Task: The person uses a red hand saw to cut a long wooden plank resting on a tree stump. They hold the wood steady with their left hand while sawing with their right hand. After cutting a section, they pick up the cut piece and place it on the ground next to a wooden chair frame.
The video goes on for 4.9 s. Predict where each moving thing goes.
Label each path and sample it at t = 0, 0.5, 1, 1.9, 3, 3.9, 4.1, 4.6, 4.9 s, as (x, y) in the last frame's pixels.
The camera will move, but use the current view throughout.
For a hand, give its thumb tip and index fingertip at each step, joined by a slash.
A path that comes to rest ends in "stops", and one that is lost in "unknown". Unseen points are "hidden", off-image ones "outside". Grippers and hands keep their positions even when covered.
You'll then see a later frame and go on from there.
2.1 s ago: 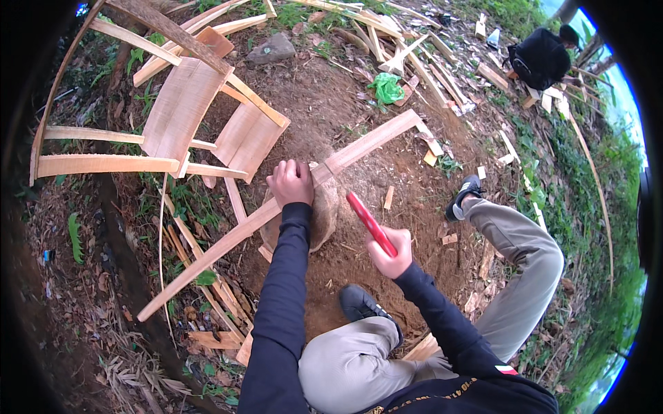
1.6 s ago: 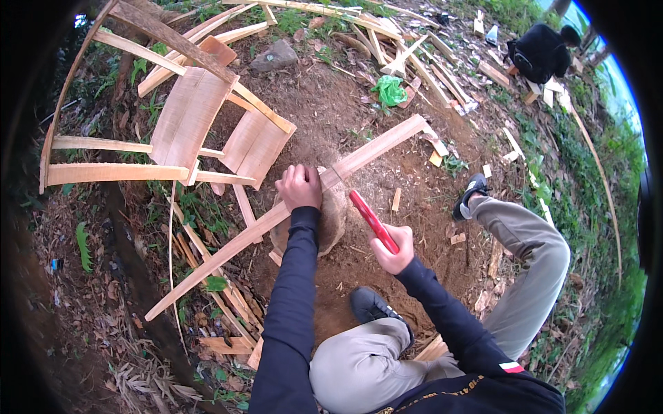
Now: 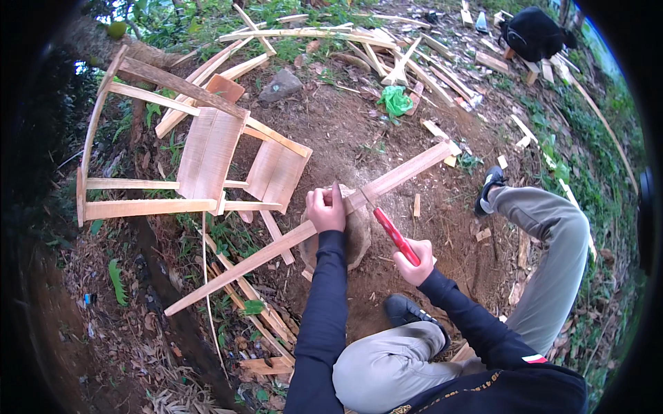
red-handled hand saw: (381, 217) (368, 208) (362, 200) (368, 208) (371, 205) (374, 211) (417, 254) (415, 252) (366, 199)
long wooden plank: (308, 228) (300, 244) (284, 263) (299, 243) (304, 241) stops
left hand: (332, 187)/(327, 196) (314, 255)/(326, 260) (324, 230)/(308, 230) (344, 205)/(325, 201) (356, 209)/(339, 202) (354, 207)/(335, 200) stops
right hand: (394, 253)/(397, 256) (389, 241)/(394, 240) (384, 230)/(392, 231) (388, 247)/(400, 245) (388, 240)/(393, 244) (394, 248)/(397, 249) (424, 281)/(424, 282) (424, 279)/(425, 282) (387, 239)/(394, 243)

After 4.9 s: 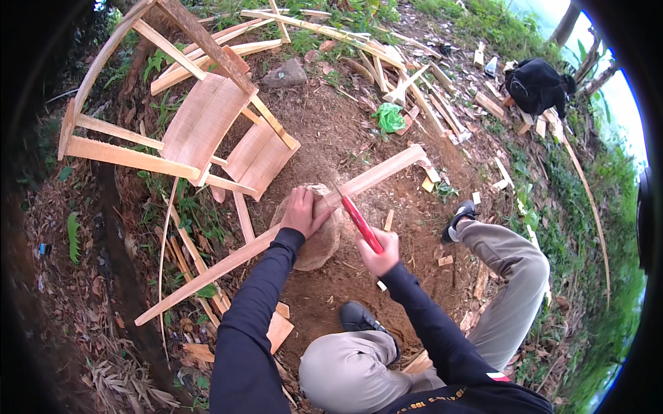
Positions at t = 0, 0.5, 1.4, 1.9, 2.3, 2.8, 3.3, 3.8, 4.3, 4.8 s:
red-handled hand saw: (348, 205) (344, 205) (351, 216) (358, 221) (374, 254) (384, 261) (384, 261) (384, 263) (388, 264) (382, 243)
long wooden plank: (278, 232) (278, 231) (281, 229) (282, 230) (276, 233) (278, 232) (277, 232) (276, 233) (277, 233) (246, 267)
right hand: (360, 246)/(366, 251) (361, 247)/(364, 251) (367, 260)/(373, 263) (371, 269)/(378, 272) (390, 295)/(394, 296) (400, 300)/(401, 301) (403, 299)/(403, 303) (401, 303)/(402, 304) (404, 306)/(405, 308) (393, 276)/(394, 278)

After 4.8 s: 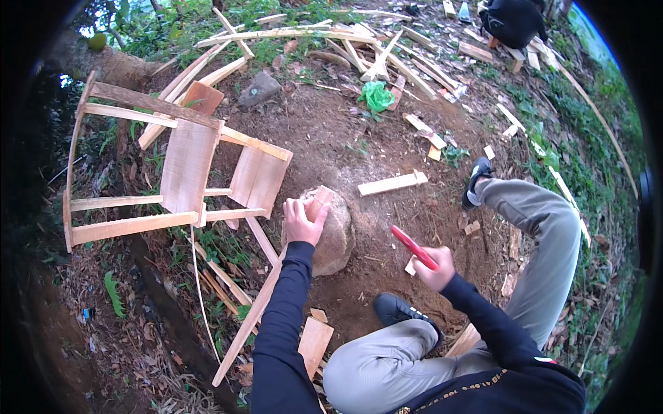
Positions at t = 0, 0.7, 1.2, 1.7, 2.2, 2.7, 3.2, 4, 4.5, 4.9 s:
red-handled hand saw: (395, 231) (435, 226) (431, 265) (434, 261) (459, 195) (383, 143) (366, 171) (429, 196) (421, 219) (409, 226)
long wooden plank: (268, 287) (299, 222) (300, 251) (300, 251) (283, 268) (308, 261) (277, 278) stops
short cut wooden piece: (392, 184) (392, 184) (422, 175) (401, 169) (327, 206) (395, 231) (350, 248) (331, 252) (322, 240) (329, 229)
left hand: (327, 208)/(308, 205) (357, 178)/(347, 175) (406, 202)/(402, 186) (388, 165)/(385, 165) (309, 196)/(302, 178) (366, 197)/(346, 165) (361, 220)/(338, 191) (325, 238)/(337, 235) (331, 234)/(320, 235) (337, 219)/(329, 217)
right hand: (414, 263)/(416, 264) (453, 273)/(457, 262) (441, 330)/(439, 327) (464, 319)/(451, 308) (476, 205)/(468, 198) (389, 217)/(386, 172) (364, 220)/(374, 193) (445, 206)/(442, 211) (445, 251)/(445, 264) (428, 271)/(432, 271)

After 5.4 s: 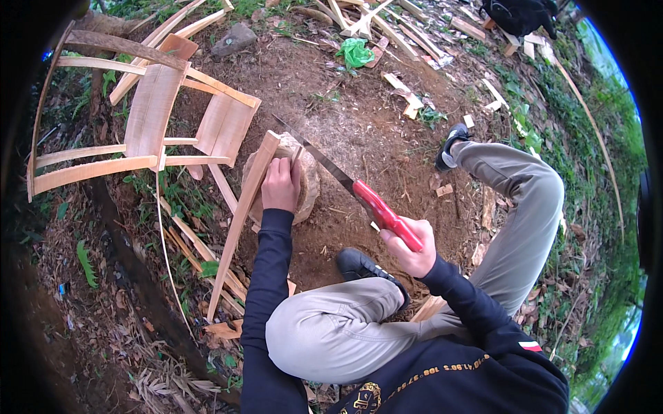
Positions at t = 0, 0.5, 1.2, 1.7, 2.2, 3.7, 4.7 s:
red-handled hand saw: (354, 188) (359, 192) (358, 210) (370, 215) (381, 212) (347, 184) (382, 232)
right hand: (383, 234)/(383, 235) (379, 240)/(393, 250) (385, 262)/(384, 262) (396, 270)/(397, 272) (405, 263)/(406, 265) (370, 234)/(373, 236) (407, 275)/(406, 273)

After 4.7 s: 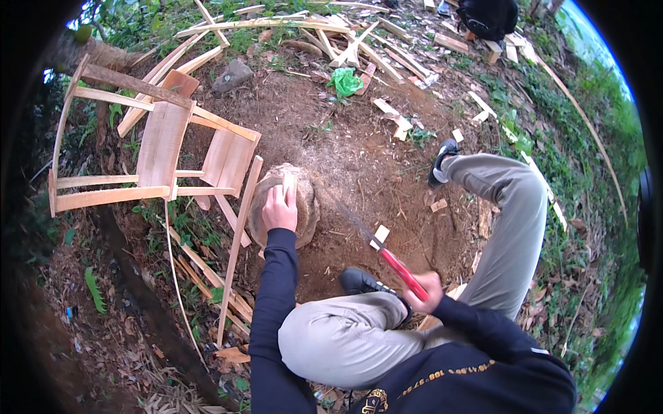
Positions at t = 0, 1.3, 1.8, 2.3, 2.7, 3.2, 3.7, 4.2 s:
red-handled hand saw: (379, 248) (321, 220) (343, 204) (370, 138) (356, 160) (379, 167) (369, 135) (216, 170)
short cut wooden piece: (289, 193) (302, 222) (299, 227) (282, 252) (237, 274) (227, 288) (233, 316) (244, 295)
left hand: (294, 189)/(287, 191) (296, 188)/(288, 196) (290, 187)/(283, 197) (271, 194)/(268, 202) (259, 267)/(249, 269) (262, 290)/(257, 290) (201, 301)/(205, 281) (149, 262)/(188, 238)
right hand: (405, 285)/(404, 285) (344, 267)/(345, 267) (357, 243)/(359, 244) (376, 154)/(387, 155) (362, 172)/(362, 168) (383, 177)/(391, 173) (367, 116)/(376, 122) (246, 210)/(256, 197)

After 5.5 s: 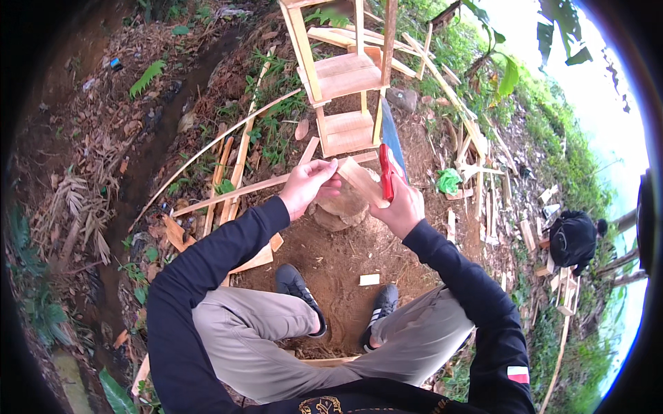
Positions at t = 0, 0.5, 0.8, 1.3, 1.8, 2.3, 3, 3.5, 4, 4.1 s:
red-handled hand saw: (387, 157) (380, 179) (377, 191) (373, 190) (392, 192) (383, 199) (389, 173) (432, 196) (446, 182) (445, 183)
short cut wooden piece: (368, 187) (373, 215) (370, 220) (372, 222) (385, 213) (383, 224) (386, 182) (250, 191) (297, 157) (300, 156)
left hand: (335, 162)/(340, 170) (339, 170)/(336, 181) (341, 169)/(336, 176) (342, 168)/(340, 164) (342, 161)/(342, 155) (354, 166)/(345, 163) (388, 221)/(371, 193) (264, 198)/(239, 191) (305, 162)/(290, 159) (309, 160)/(294, 158)
right hand: (374, 204)/(388, 189) (370, 225)/(385, 205) (371, 227)/(381, 210) (372, 225)/(372, 206) (390, 206)/(373, 184) (394, 218)/(364, 197) (377, 205)/(380, 189) (421, 222)/(436, 188) (429, 231)/(446, 219) (433, 230)/(452, 195)

